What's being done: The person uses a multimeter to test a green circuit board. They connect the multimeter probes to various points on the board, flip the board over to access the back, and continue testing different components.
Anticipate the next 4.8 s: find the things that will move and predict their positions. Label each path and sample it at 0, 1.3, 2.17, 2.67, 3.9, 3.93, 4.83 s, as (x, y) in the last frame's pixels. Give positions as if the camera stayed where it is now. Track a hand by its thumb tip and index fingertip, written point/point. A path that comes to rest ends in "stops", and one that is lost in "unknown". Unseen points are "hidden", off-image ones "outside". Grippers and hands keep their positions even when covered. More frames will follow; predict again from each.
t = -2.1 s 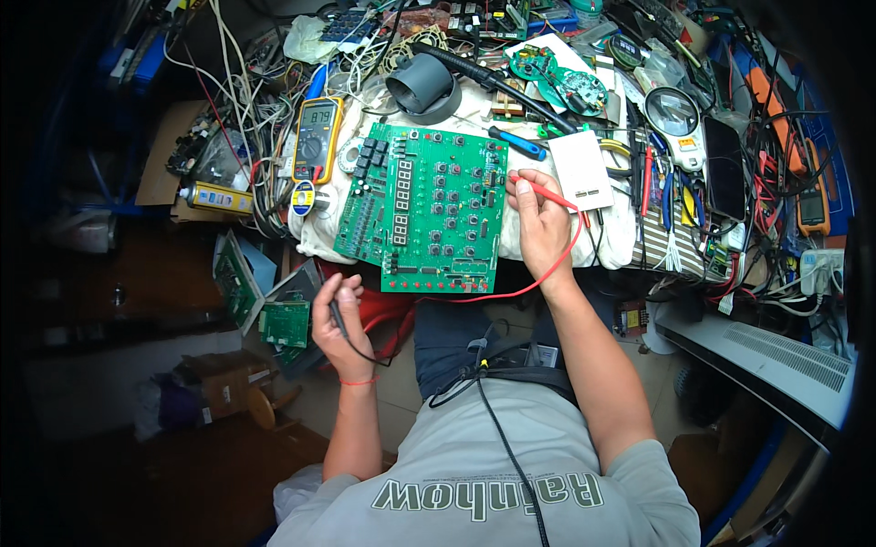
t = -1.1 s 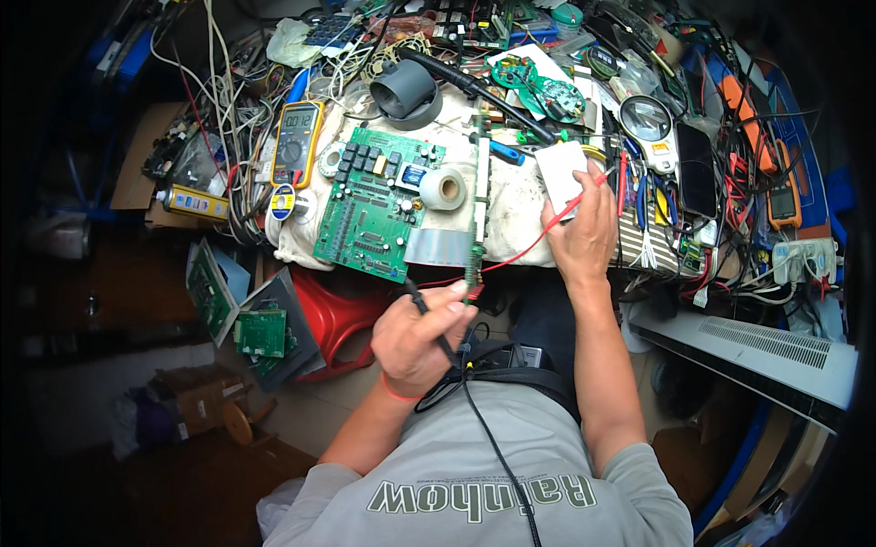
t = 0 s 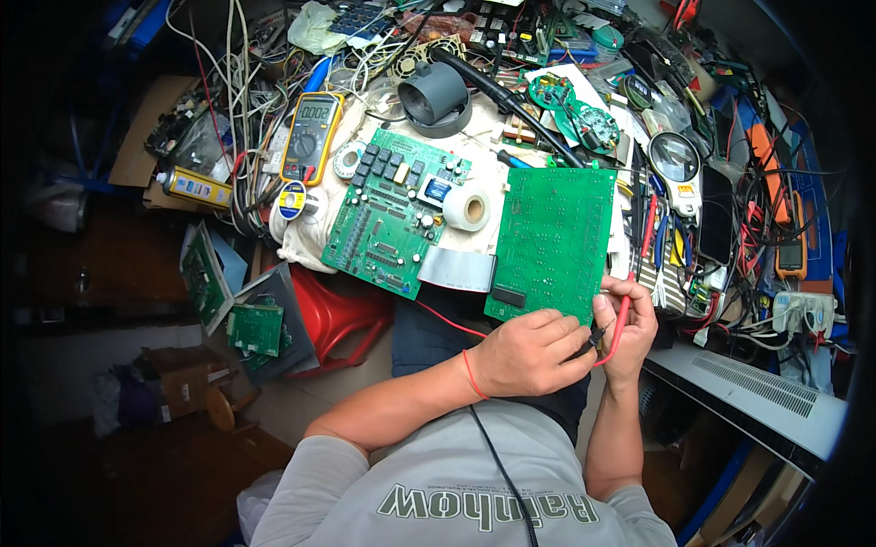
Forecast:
red multimeter probe: (623, 312) (526, 166) (495, 157) stops
black multimeter probe: (589, 343) (375, 118) (433, 135) (432, 135) (436, 139) (436, 139) (428, 138)
left hand: (575, 361)/(587, 350) (400, 118)/(411, 123) (452, 145)/(446, 150) (457, 144)/(451, 151) (458, 149)/(453, 155) stops
right hand: (596, 298)/(610, 284) (511, 172)/(513, 151) (475, 158)/(485, 159) (476, 159)/(487, 158) (479, 157)/(491, 157) (480, 158)/(491, 157) (474, 160)/(483, 158)

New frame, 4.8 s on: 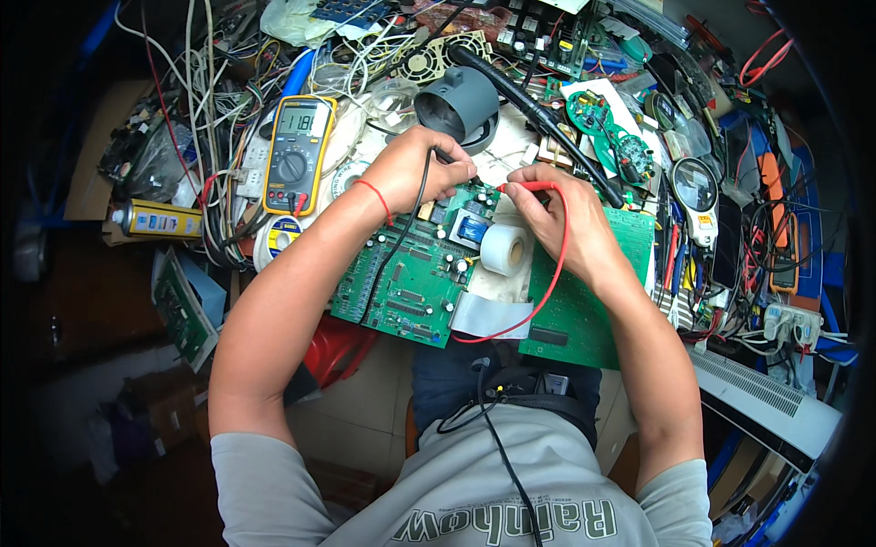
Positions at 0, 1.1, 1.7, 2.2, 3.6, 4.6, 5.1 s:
green circuit board with digit displays and buttons: (586, 290) (586, 290) (586, 290) (586, 290) (584, 281) (584, 290) (515, 277)
red multimeter probe: (528, 186) (608, 365) (664, 377) (662, 378) (642, 364) (630, 378) (528, 381)
black multimeter probe: (443, 155) (547, 423) (648, 375) (648, 376) (627, 353) (612, 371) (499, 373)
left hand: (475, 172)/(468, 175) (572, 402)/(583, 377) (476, 222)/(474, 217) (473, 211)/(465, 212) (503, 222)/(500, 217) (507, 277)/(514, 223) (398, 253)/(411, 222)
right hand: (510, 192)/(515, 186) (569, 389)/(564, 343) (628, 360)/(642, 346) (628, 358)/(644, 345) (615, 336)/(627, 306) (593, 350)/(614, 313) (501, 353)/(520, 305)

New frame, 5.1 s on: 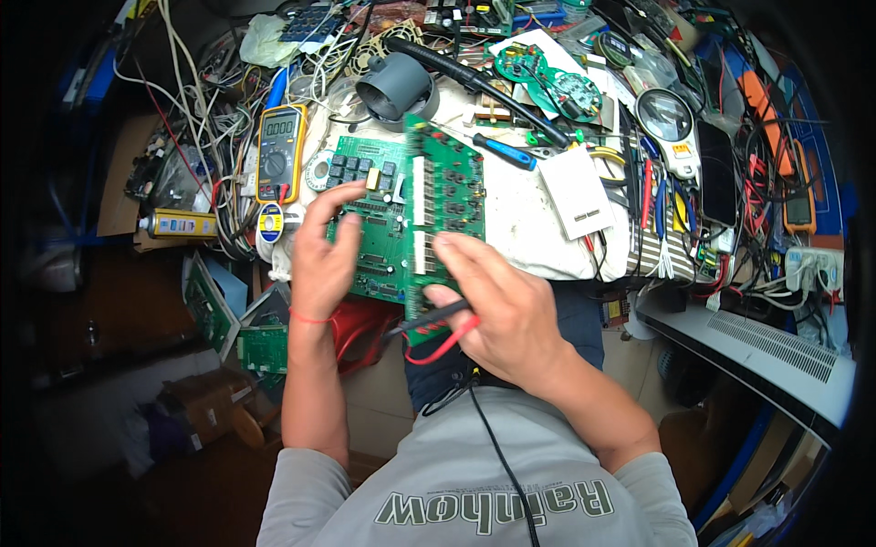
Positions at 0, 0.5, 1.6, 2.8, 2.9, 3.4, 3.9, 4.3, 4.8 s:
green circuit board with digit displays and buttons: (443, 222) (428, 233) (432, 233) (425, 232) (423, 231) (422, 232) (421, 233) (418, 232) (450, 241)
red multimeter probe: (468, 325) (469, 334) (354, 419) (358, 349) (357, 349) (359, 349) (359, 349) (358, 349) (405, 456)
black multimeter probe: (435, 316) (440, 327) (287, 401) (348, 351) (347, 351) (348, 352) (348, 352) (346, 351) (398, 461)
left hand: (354, 219)/(360, 191) (346, 231)/(342, 207) (276, 383)/(318, 391) (366, 322)/(359, 299) (367, 323)/(361, 300) (369, 321)/(360, 297) (369, 322)/(361, 298) (366, 321)/(353, 296) (424, 447)/(424, 384)
right hand: (443, 299)/(443, 245) (448, 310)/(455, 275) (487, 281)/(485, 240) (491, 249)/(475, 186) (491, 249)/(475, 186) (491, 248)/(474, 188) (488, 249)/(472, 191) (491, 250)/(479, 197) (415, 404)/(402, 367)

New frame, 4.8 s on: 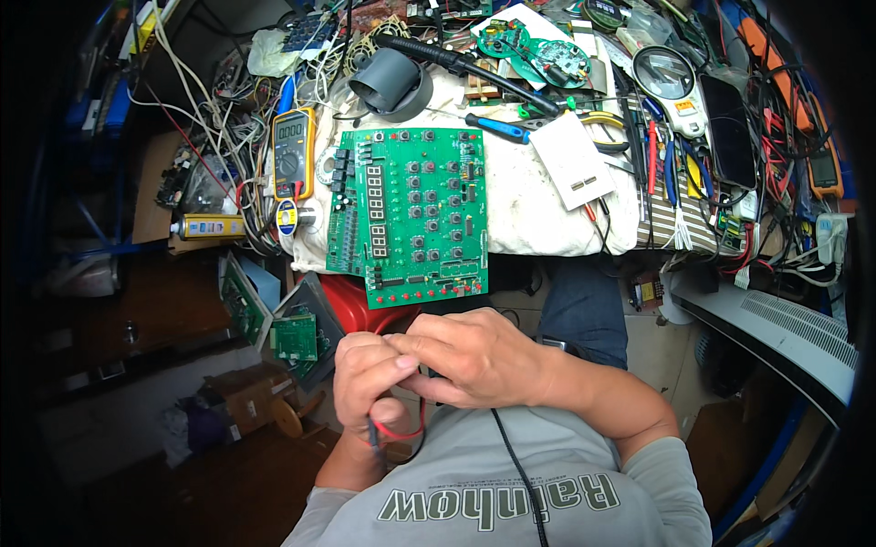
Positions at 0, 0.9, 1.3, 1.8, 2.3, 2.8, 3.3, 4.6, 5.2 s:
red multimeter probe: (382, 427) (367, 317) (375, 314) (376, 315) (376, 315) (375, 315) (375, 315) hidden (528, 201)
black multimeter probe: (374, 431) (354, 326) (364, 323) (364, 324) (364, 324) (364, 325) (363, 325) (429, 406) (351, 261)
left hand: (398, 418)/(408, 358) (372, 297)/(375, 300) (384, 299)/(388, 300) (386, 300)/(388, 301) (384, 301)/(388, 301) (384, 301)/(387, 303) (384, 301)/(387, 302) (505, 432)/(500, 380) (302, 271)/(349, 205)
right hand: (410, 381)/(395, 343) (471, 168)/(480, 158) (470, 164)/(483, 165) stops

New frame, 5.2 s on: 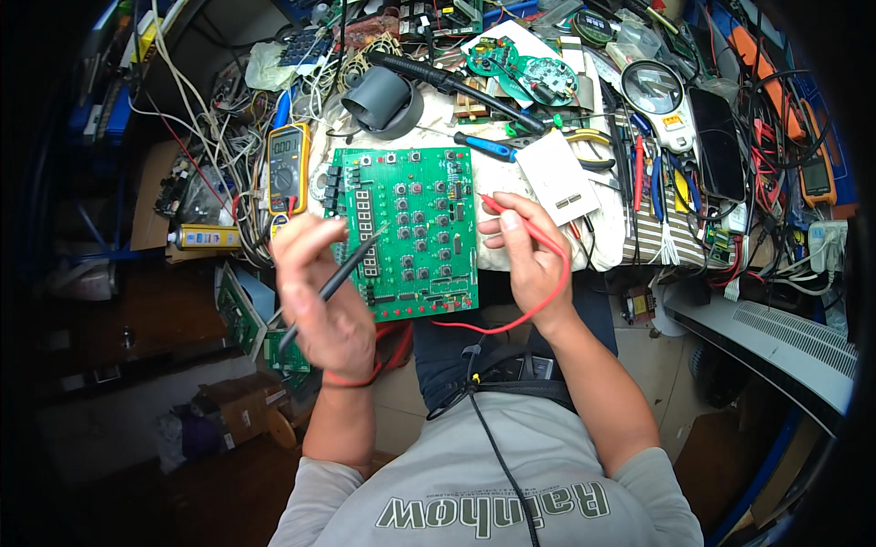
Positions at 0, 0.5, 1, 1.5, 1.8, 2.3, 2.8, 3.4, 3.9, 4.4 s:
red multimeter probe: (513, 219) (502, 207) (497, 209) (495, 210) (495, 210) stops
black multimeter probe: (337, 279) (396, 200) (422, 174) (424, 155) (425, 155) (424, 153) (424, 152) (426, 150) (440, 150) (438, 149)
left hand: (290, 289)/(336, 226) (424, 193)/(421, 169) (445, 179)/(437, 168) (446, 171)/(438, 166) (444, 173)/(436, 168) (445, 172)/(438, 168) (450, 172)/(441, 167) (455, 172)/(442, 166) stops
right hand: (509, 216)/(496, 200) (482, 201)/(483, 186) (475, 206)/(477, 195) (473, 208)/(477, 196) unknown

